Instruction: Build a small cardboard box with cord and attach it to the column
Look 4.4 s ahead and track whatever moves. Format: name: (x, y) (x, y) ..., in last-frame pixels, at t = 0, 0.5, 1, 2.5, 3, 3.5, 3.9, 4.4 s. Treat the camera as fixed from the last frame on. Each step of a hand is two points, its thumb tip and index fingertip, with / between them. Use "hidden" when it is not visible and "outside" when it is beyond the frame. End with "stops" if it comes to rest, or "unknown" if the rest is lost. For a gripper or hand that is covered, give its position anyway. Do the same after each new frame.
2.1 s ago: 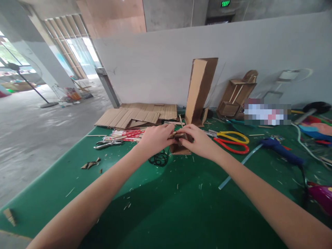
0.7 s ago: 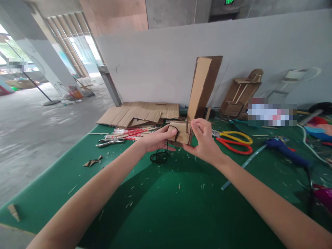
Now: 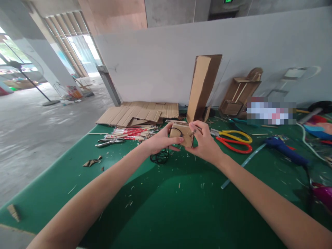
right hand: (186, 143)/(189, 122) (186, 142)/(191, 122) (186, 143)/(190, 121) (185, 146)/(183, 129) (183, 146)/(183, 130) (185, 145)/(183, 128) (186, 144)/(186, 123) (184, 144)/(186, 122)

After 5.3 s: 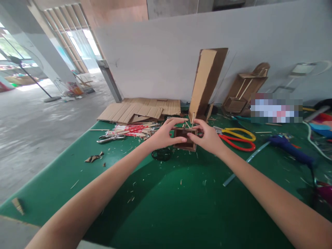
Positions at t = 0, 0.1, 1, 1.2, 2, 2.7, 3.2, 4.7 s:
thin wooden stick: (193, 120) (192, 120) (187, 122) (186, 122) (190, 120) (191, 120) (191, 120) (193, 123)
left hand: (185, 138)/(186, 123) (184, 136)/(186, 126) (182, 140)/(181, 129) (178, 135)/(176, 135) (179, 129)/(179, 133) (181, 130)/(180, 131) (182, 136)/(185, 123) (184, 143)/(185, 126)
right hand: (188, 135)/(190, 122) (188, 132)/(190, 126) (184, 135)/(186, 132) (182, 135)/(185, 131) (183, 134)/(188, 130) (186, 133)/(190, 128) (186, 134)/(189, 127) (194, 129)/(191, 113)

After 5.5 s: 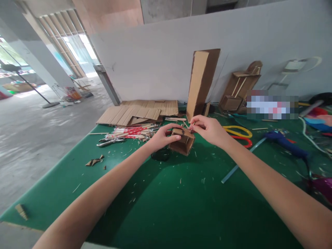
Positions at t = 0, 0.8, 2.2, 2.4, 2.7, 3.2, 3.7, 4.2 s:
small cardboard box: (182, 142) (181, 138) (184, 140) (184, 140) (185, 141) (183, 134) stops
thin wooden stick: (191, 129) (186, 134) hidden hidden hidden hidden hidden hidden
left hand: (183, 137)/(183, 128) (178, 127)/(179, 126) (182, 154)/(183, 131) (181, 156)/(184, 130) (180, 156)/(184, 131) (179, 132)/(182, 127) (178, 131)/(179, 125) (186, 132)/(180, 125)
right hand: (191, 126)/(192, 126) (191, 124)/(185, 117) (188, 128)/(186, 127) (189, 130)/(185, 128) (191, 131)/(186, 129) (186, 146)/(188, 113) (187, 133)/(183, 122) (187, 136)/(184, 126)

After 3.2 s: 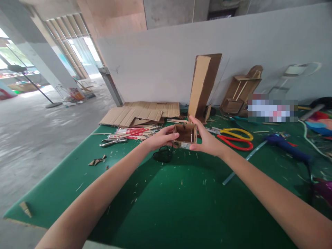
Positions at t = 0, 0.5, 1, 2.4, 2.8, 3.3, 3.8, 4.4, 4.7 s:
small cardboard box: (185, 136) (183, 132) (183, 133) (186, 129) (184, 132) (180, 129) (181, 132) (189, 145) (189, 146)
left hand: (180, 134)/(184, 129) (180, 133)/(180, 127) (187, 134)/(182, 127) (168, 135)/(175, 115) (180, 145)/(184, 116) (183, 139)/(182, 120) (183, 140)/(184, 127) (186, 151)/(188, 135) (185, 149)/(189, 137)
right hand: (187, 148)/(189, 116) (188, 135)/(184, 124) (188, 138)/(185, 128) (188, 142)/(194, 117) (186, 146)/(195, 108) (184, 144)/(182, 123) (183, 145)/(181, 129) (192, 124)/(186, 131) (191, 130)/(184, 125)

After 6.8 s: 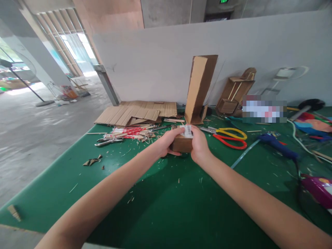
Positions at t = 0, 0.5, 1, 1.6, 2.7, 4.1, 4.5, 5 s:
red and yellow scissors: (226, 136) (226, 136) (226, 136) (226, 136) (226, 136) (215, 133) (214, 130) (214, 134)
left hand: (186, 126)/(185, 131) (186, 129)/(183, 133) (187, 130)/(184, 133) (186, 131)/(183, 134) (187, 147)/(188, 125) (182, 140)/(174, 128) (184, 142)/(174, 129) (185, 141)/(174, 130)
right hand: (192, 125)/(188, 122) (190, 124)/(186, 126) (189, 128)/(187, 127) (188, 129)/(186, 128) (187, 136)/(185, 132) (211, 140)/(219, 138) (212, 138)/(219, 137) (215, 142)/(220, 140)

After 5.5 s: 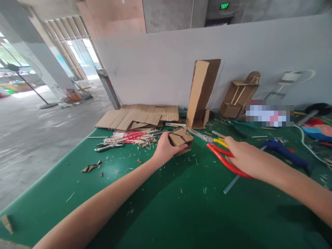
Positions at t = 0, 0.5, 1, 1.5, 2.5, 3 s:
small cardboard box: (181, 140) (178, 136) (185, 136) (188, 138) (201, 142) (203, 143)
black cord: hidden hidden (172, 151) (174, 150) (181, 161) (182, 159)
red and yellow scissors: (218, 148) (219, 152) (233, 153) stops
thin wooden stick: hidden (182, 134) (186, 133) (189, 132) (199, 136) (200, 137)
left hand: (186, 145)/(174, 133) (173, 129)/(173, 124) (174, 127)/(188, 134) (173, 128)/(177, 131) (186, 133)/(185, 148) (186, 141)/(181, 150)
right hand: (222, 153)/(228, 150) (221, 157)/(220, 153) (188, 154)/(190, 121) (195, 146)/(201, 125) (215, 144)/(205, 128) (218, 145)/(204, 128)

